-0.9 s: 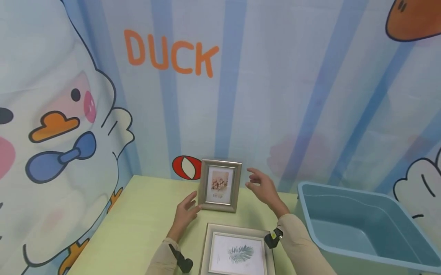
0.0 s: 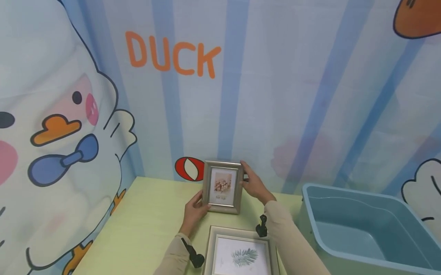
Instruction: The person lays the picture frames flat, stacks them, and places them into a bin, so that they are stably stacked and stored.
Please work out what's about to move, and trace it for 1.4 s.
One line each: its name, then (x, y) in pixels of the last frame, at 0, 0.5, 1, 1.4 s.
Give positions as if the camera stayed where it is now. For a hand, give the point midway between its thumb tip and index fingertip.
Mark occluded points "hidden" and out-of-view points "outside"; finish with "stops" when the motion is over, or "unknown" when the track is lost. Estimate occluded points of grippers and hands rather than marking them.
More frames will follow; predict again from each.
left hand: (208, 193) (207, 194) (203, 187) (201, 182)

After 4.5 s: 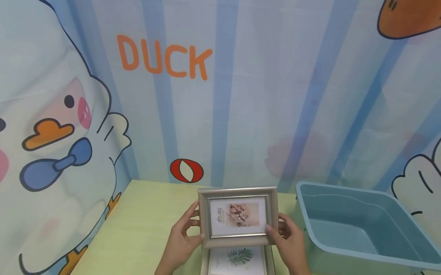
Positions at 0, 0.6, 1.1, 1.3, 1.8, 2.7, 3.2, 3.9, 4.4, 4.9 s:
silver picture frame with pink flower print: (238, 217) (243, 225) (242, 227) (242, 227) (239, 229) (241, 241) (242, 238) (246, 233) stops
left hand: (203, 212) (206, 217) (205, 217) (207, 213) (214, 202) (212, 214) (215, 219) (209, 223) stops
right hand: (265, 212) (267, 207) (265, 211) (264, 212) (262, 221) (261, 230) (266, 230) (272, 232) (274, 231) (272, 228)

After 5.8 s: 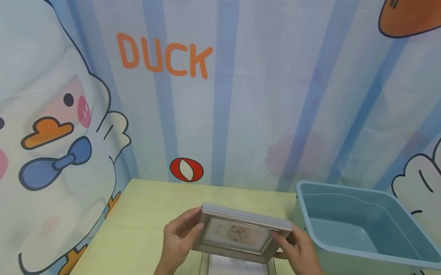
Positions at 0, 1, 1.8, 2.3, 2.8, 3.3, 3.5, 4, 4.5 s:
silver picture frame with pink flower print: (240, 233) (238, 234) (239, 235) (240, 238) (242, 244) (241, 246) (239, 248) stops
left hand: (204, 210) (205, 208) (204, 205) (206, 207) (208, 221) (209, 222) (209, 223) (209, 226) (209, 227)
right hand: (267, 220) (273, 216) (272, 223) (273, 226) (276, 237) unknown

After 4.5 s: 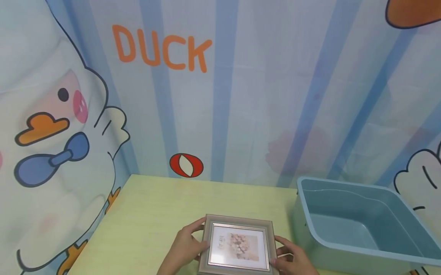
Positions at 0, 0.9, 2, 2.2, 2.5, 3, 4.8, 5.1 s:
left hand: (209, 224) (208, 225) (211, 223) (213, 221) (231, 230) (235, 238) unknown
right hand: (268, 240) (268, 239) (269, 239) (269, 236) (267, 236) (279, 232) unknown

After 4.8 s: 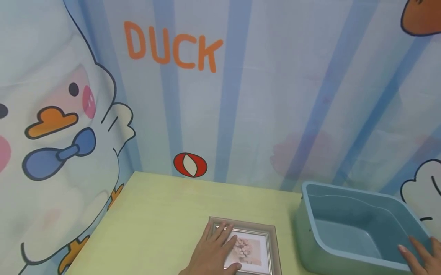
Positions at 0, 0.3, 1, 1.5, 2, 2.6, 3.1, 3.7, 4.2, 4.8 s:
blue plastic bin: (366, 231) (358, 229) (347, 224) (325, 213) (312, 206) (282, 198) (255, 194) (240, 192) stops

